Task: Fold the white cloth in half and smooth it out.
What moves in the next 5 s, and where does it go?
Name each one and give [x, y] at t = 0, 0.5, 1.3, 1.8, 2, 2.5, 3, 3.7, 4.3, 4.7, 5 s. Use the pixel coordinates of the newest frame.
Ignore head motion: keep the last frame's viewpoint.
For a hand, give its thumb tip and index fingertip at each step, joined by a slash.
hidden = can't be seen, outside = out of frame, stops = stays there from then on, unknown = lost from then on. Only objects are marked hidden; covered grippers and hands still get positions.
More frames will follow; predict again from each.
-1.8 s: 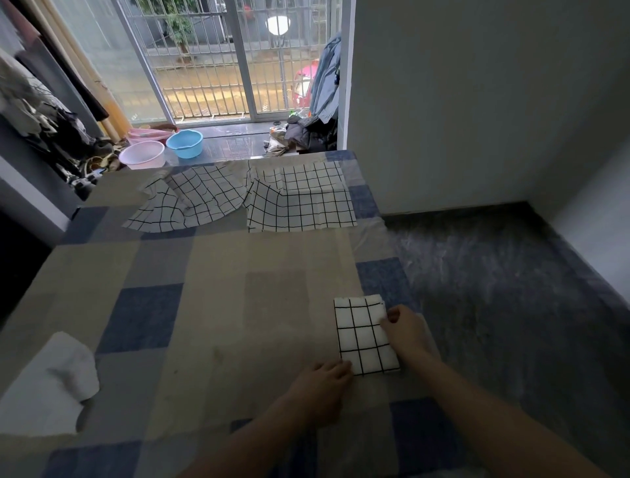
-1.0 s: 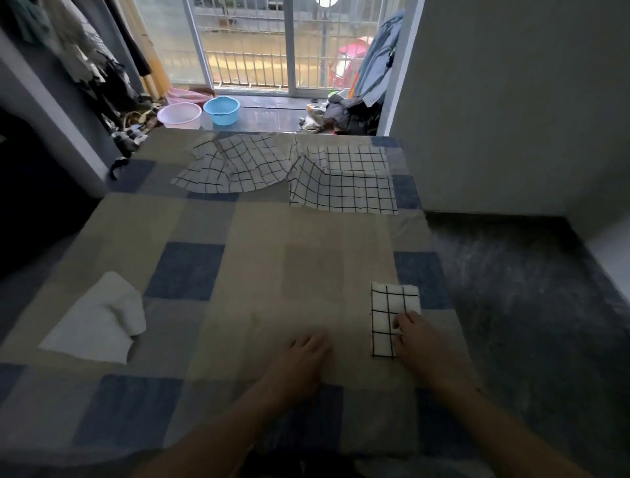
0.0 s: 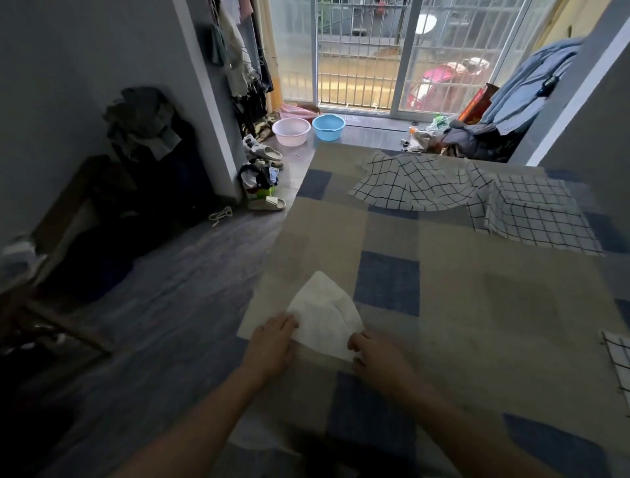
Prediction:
white cloth: [325, 317] [323, 316] [344, 305] [361, 326] [366, 338] [366, 314] [363, 327] [364, 329] [364, 327] [363, 330] [370, 334]
left hand: [291, 344]/[295, 326] [282, 329]/[286, 325] [331, 328]/[323, 300] [343, 290]/[342, 296] [344, 287]/[342, 291] [340, 269]/[339, 271] [324, 310]/[330, 311] [310, 331]/[322, 329] [362, 334]/[370, 321] [352, 346]/[353, 311] [349, 338]/[355, 308]
right hand: [355, 355]/[349, 345] [337, 356]/[342, 346] [365, 302]/[368, 307] [406, 323]/[402, 324] [414, 315]/[414, 316] [412, 284]/[411, 286] [401, 341]/[400, 342] [406, 378]/[400, 360] [387, 332]/[390, 327] [374, 338]/[379, 313] [401, 336]/[406, 314]

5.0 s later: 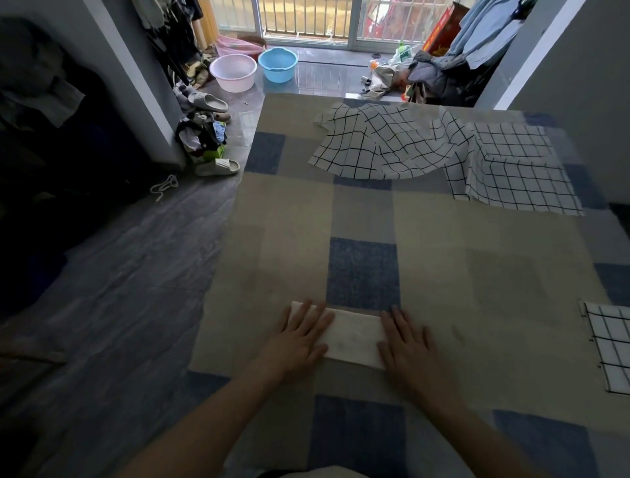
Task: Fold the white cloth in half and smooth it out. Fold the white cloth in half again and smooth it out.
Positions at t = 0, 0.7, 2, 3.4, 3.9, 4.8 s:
white cloth: [346, 335] [349, 331] [362, 345] [362, 333] [361, 338] [356, 341]
left hand: [324, 350]/[327, 312] [331, 345]/[331, 295] [328, 391]/[346, 339] [343, 391]/[354, 340] [335, 343]/[327, 334] [348, 343]/[336, 335]
right hand: [382, 342]/[385, 312] [371, 314]/[378, 321] [379, 363]/[376, 369] [358, 355]/[366, 324] [388, 348]/[394, 334] [361, 341]/[365, 337]

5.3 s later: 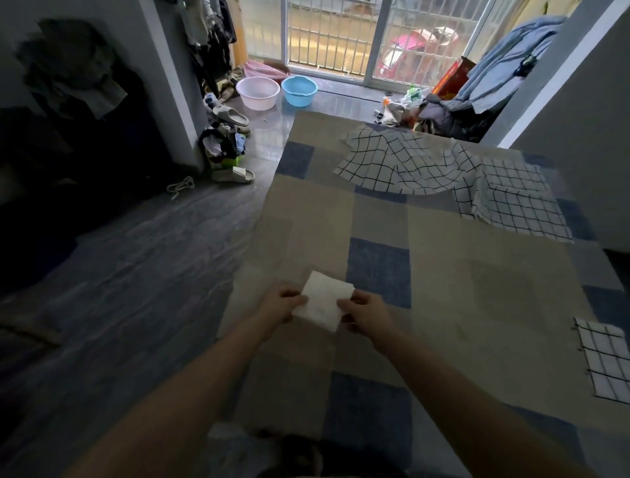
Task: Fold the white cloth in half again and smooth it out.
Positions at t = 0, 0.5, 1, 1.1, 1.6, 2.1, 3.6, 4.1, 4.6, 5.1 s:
left hand: [306, 299]/[305, 297] [298, 298]/[301, 284] [301, 313]/[315, 288] [304, 312]/[315, 287] [253, 246]/[252, 243] [80, 260]/[81, 207] [137, 39]/[143, 40] outside [253, 2]/[257, 5] outside
right hand: [341, 302]/[338, 298] [334, 290]/[337, 283] [328, 313]/[323, 292] [327, 311]/[324, 293] [316, 248]/[309, 232] [129, 247]/[128, 187] [142, 27]/[156, 24] outside outside outside

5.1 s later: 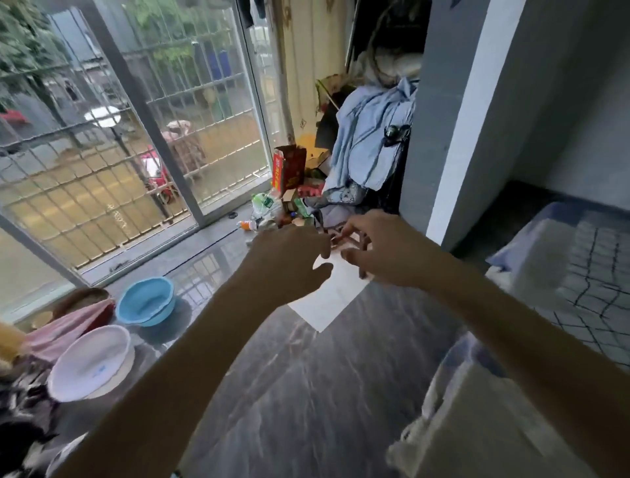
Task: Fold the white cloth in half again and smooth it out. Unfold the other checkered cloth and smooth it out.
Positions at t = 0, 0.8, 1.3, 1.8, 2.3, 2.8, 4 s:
white cloth with black checks: [598, 330] [598, 330] [598, 330] [598, 330] [598, 330] [604, 388] [629, 424]
left hand: [334, 259]/[331, 250] [489, 233]/[492, 235] [519, 303]/[525, 310] [612, 360]/[624, 369] outside outside outside
right hand: [340, 251]/[340, 236] [493, 232]/[503, 236] [555, 353]/[565, 360] outside outside outside outside

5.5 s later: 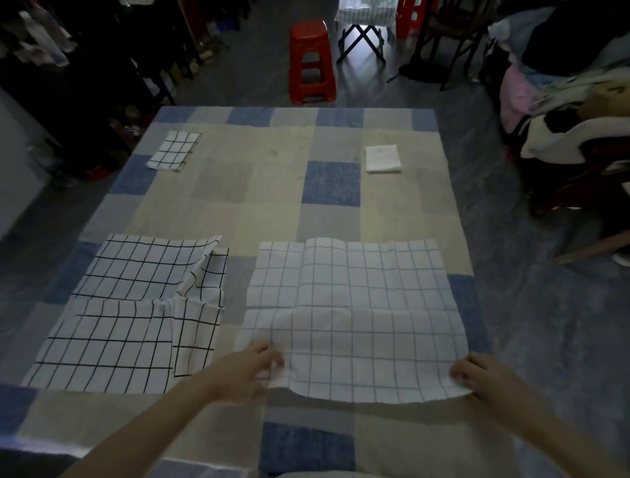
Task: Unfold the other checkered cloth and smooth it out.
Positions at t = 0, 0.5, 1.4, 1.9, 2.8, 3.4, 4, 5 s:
white cloth with black checks: [352, 320] [344, 319] [346, 312] [344, 318] [339, 327] [346, 323] [340, 323] [352, 330]
left hand: [265, 385]/[282, 370] [326, 314]/[329, 291] [297, 320]/[294, 292] [297, 321]/[294, 292] [298, 321]/[295, 291] [299, 319]/[291, 289] [298, 322]/[295, 291] [288, 324]/[286, 297]
right hand: [472, 400]/[455, 384] [346, 316]/[347, 288] [393, 317]/[400, 286] [393, 317]/[400, 286] [383, 342]/[391, 312] [291, 277]/[292, 255] [389, 260]/[400, 238] [405, 289]/[409, 264]

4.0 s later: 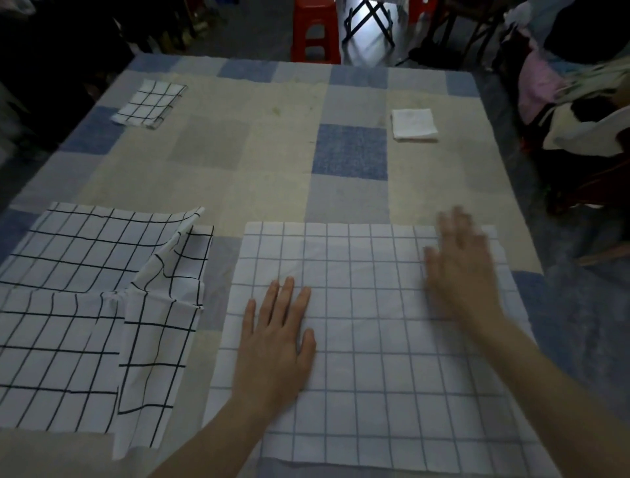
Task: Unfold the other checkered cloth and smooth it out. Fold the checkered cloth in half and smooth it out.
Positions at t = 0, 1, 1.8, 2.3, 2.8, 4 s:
white cloth with black checks: [376, 337] [383, 340] [391, 338] [390, 293] [376, 266] [375, 270]
left hand: [308, 330]/[305, 286] [294, 333]/[291, 294] [267, 453]/[269, 445] [276, 299]/[278, 300] [329, 244]/[330, 232] [359, 291]/[340, 247]
right hand: [435, 248]/[448, 219] [457, 289]/[458, 255] outside/[475, 440] [501, 318]/[524, 325] [478, 238]/[481, 220] [438, 262]/[452, 234]

